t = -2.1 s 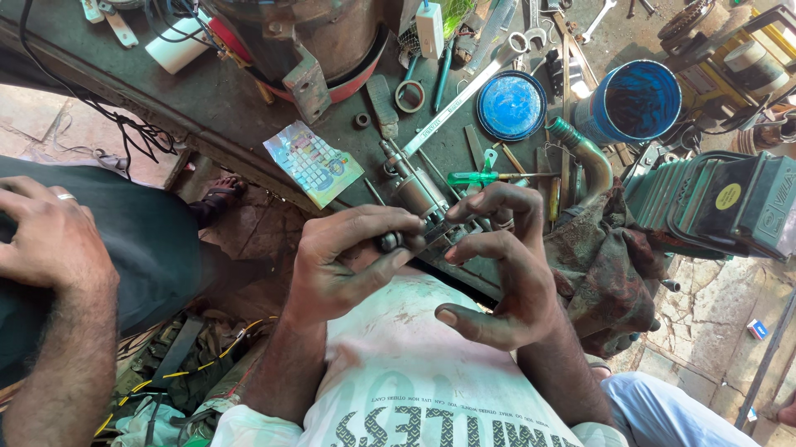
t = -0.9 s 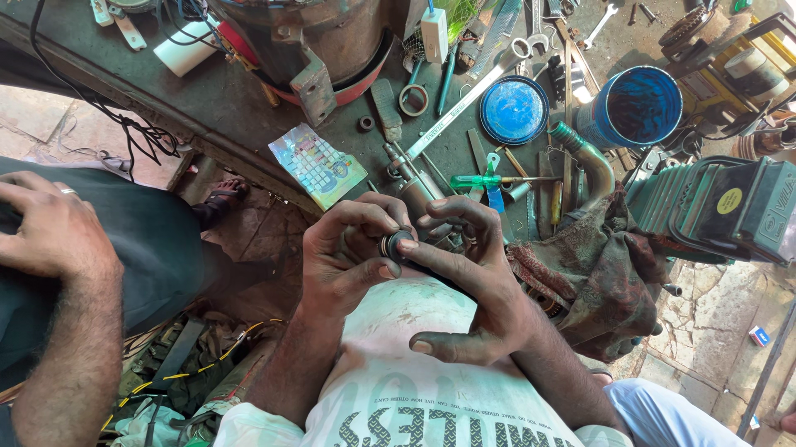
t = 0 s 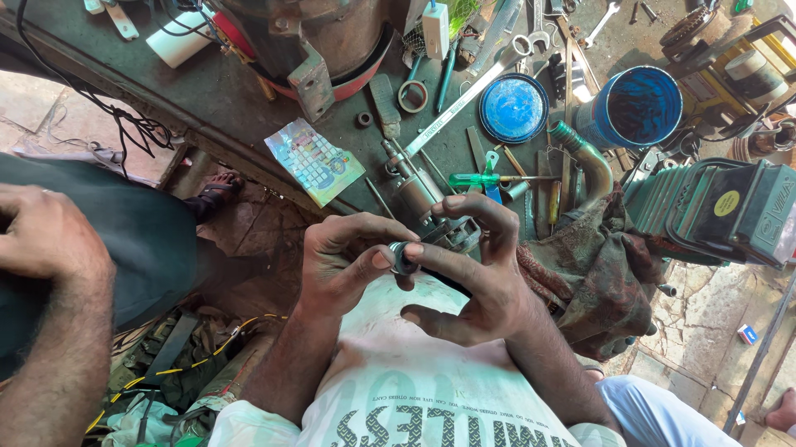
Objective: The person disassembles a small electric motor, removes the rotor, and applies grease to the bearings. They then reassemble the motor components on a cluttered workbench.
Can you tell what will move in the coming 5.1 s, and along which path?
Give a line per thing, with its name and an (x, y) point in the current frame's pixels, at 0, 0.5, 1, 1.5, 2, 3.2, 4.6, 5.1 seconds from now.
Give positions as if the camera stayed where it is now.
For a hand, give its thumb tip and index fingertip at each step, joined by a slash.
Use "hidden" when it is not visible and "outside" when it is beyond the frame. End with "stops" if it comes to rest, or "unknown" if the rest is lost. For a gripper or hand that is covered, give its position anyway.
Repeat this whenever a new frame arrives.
small spring-loaded shaft seal: (402, 257) (404, 256) (400, 253) (395, 248) (395, 244) (397, 239) (391, 224) (392, 218)
left hand: (381, 257)/(405, 238) (382, 257)/(406, 235) (385, 261)/(396, 225) (389, 262)/(392, 223) (401, 250)/(396, 228) (381, 234)/(399, 223) (387, 227)/(388, 198) (384, 226)/(388, 195)
right hand: (407, 308)/(413, 246) (420, 323)/(433, 245) (411, 334)/(413, 246) (408, 321)/(414, 245) (406, 321)/(412, 235) (395, 296)/(408, 234) (406, 272)/(421, 206) (398, 302)/(404, 223)

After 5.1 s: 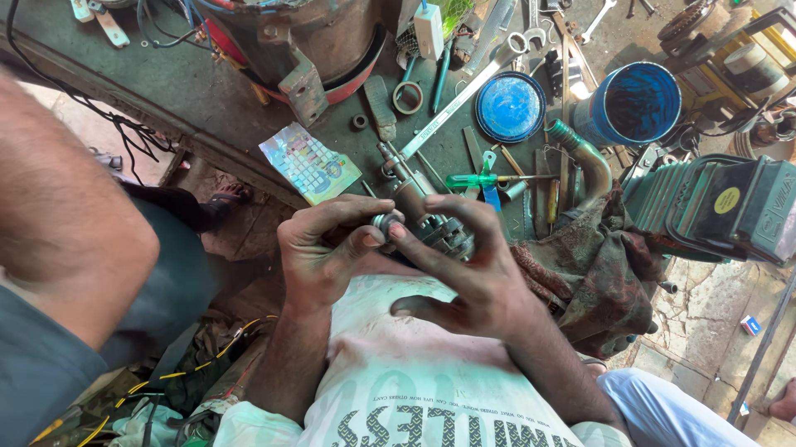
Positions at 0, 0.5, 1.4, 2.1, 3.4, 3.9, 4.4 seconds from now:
small spring-loaded shaft seal: (387, 227) (400, 221) (514, 230) (534, 264) (562, 263) (471, 232) (461, 227)
small electric motor with round flange: (423, 209) (423, 209) (423, 209) (431, 215) (446, 224) stops
left hand: (379, 236)/(383, 203) (397, 236)/(389, 195) (402, 250)/(392, 202) (454, 241)/(450, 210) (409, 179)/(419, 177) (418, 179)/(427, 175) (418, 179)/(427, 173)
right hand: (394, 311)/(399, 233) (419, 270)/(440, 210) (506, 251)/(552, 206) (524, 278)/(576, 253) (555, 281)/(651, 247) (469, 251)/(543, 200) (453, 252)/(517, 189)

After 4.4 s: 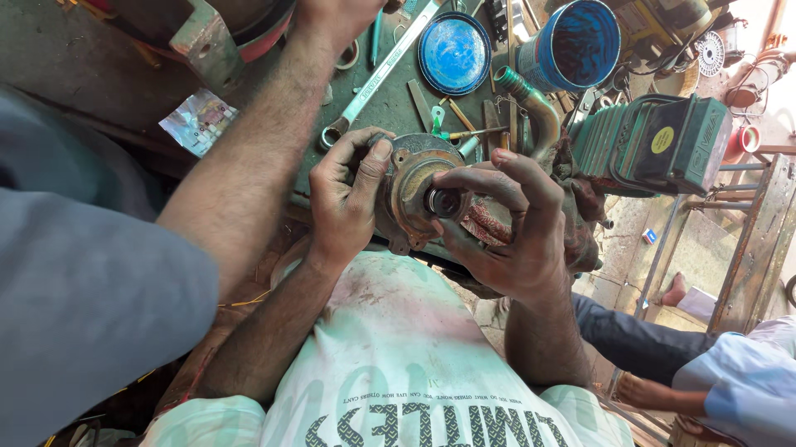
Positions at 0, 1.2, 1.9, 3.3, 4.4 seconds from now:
small spring-loaded shaft seal: (444, 201) (422, 197) (419, 199) (415, 216) (425, 206)
small electric motor with round flange: (420, 191) (414, 187) (411, 186) (406, 190) (421, 171)
left hand: (384, 148)/(391, 139) (408, 200)/(374, 120) (404, 200)/(369, 118) (398, 217)/(361, 127) (412, 203)/(372, 125)
right hand: (434, 225)/(507, 157) (442, 194)/(472, 123) (433, 196)/(473, 131) (426, 212)/(475, 144) (433, 198)/(485, 126)

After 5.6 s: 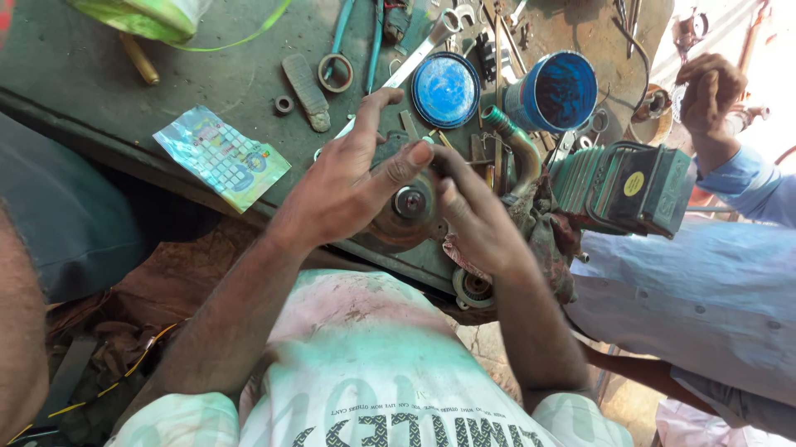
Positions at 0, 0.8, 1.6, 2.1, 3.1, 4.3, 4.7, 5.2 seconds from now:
small spring-loaded shaft seal: (410, 201) (404, 180) (390, 159) (380, 161) (400, 203) stops
small electric motor with round flange: (403, 201) (394, 170) (387, 157) (383, 157) (377, 201) (395, 195) (403, 197) hidden
short hollow metal sleeve: hidden hidden hidden hidden (442, 179) (390, 193) (414, 186) hidden
left hand: (420, 155)/(394, 92) (404, 203)/(360, 75) (397, 189)/(345, 53) (392, 199)/(347, 65) (392, 240)/(373, 121) (424, 214)/(391, 113) (427, 201)/(417, 140) (435, 192)/(429, 136)
right hand: (442, 180)/(426, 140) (419, 163)/(403, 78) (421, 166)/(384, 82) (411, 180)/(379, 85) (459, 199)/(450, 173) (434, 215)/(396, 185) (431, 214)/(405, 185) (338, 216)/(310, 75)

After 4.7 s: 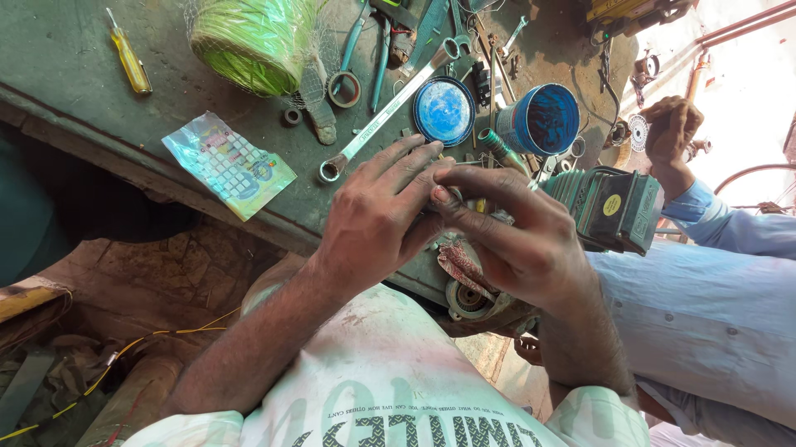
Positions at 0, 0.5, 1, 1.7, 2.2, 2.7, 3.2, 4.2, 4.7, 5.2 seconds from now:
short hollow metal sleeve: (444, 199) hidden hidden (492, 207) (447, 200) (439, 195) (430, 189) (425, 188) (429, 195) (405, 192)
left hand: (450, 213)/(446, 159) (457, 205)/(456, 155) (449, 210)/(457, 164) (468, 235)/(443, 151) (455, 223)/(447, 154) (449, 224)/(457, 182) (458, 216)/(436, 135) (445, 216)/(434, 139) (446, 206)/(443, 147) (433, 201)/(428, 147)
right hand: (456, 225)/(439, 198) (376, 223)/(366, 97) (388, 205)/(389, 68) (484, 202)/(507, 163) (446, 233)/(460, 157) (379, 209)/(367, 76) (484, 197)/(447, 179) (453, 194)/(434, 176) (512, 170)/(511, 142) (425, 238)/(427, 215)

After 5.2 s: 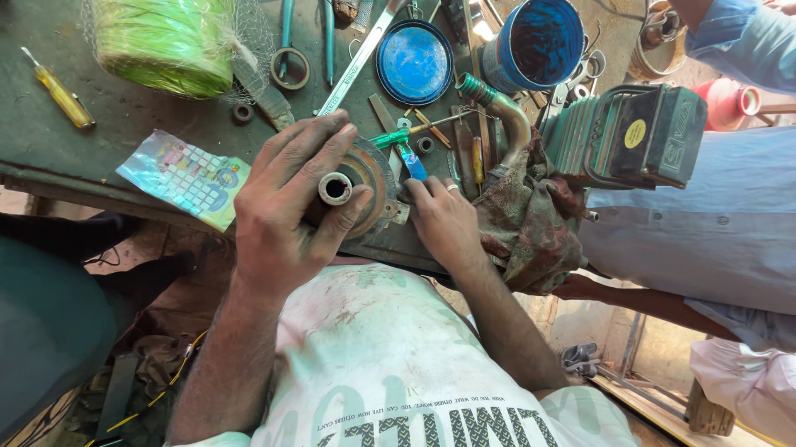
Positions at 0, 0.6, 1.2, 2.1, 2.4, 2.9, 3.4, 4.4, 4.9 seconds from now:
small electric motor with round flange: (357, 190) (371, 201) (369, 209) (384, 201) (379, 205) (373, 210) (374, 205) (370, 205) (368, 199)
short hollow metal sleeve: (333, 190) (363, 181) (375, 187) (391, 195) (387, 195) (390, 194) (393, 193) (399, 197) (429, 163)
solid stepped steel rod: hidden (422, 171) (363, 181) (451, 205) (434, 193) (372, 177) (414, 226) (447, 216) (463, 169)
left hand: (372, 192)/(348, 129) (382, 196)/(369, 128) (395, 210)/(382, 143) (394, 215)/(387, 143) (398, 214)/(388, 142) (399, 220)/(389, 151) (396, 228)/(386, 150) (407, 223)/(380, 151) (404, 227)/(377, 151)
right hand: (417, 212)/(414, 187) (465, 202)/(462, 156) (414, 212)/(383, 154) (475, 221)/(461, 163) (452, 217)/(456, 161) (413, 211)/(406, 165) (386, 217)/(401, 169) (411, 209)/(422, 161) (441, 160)/(452, 135)

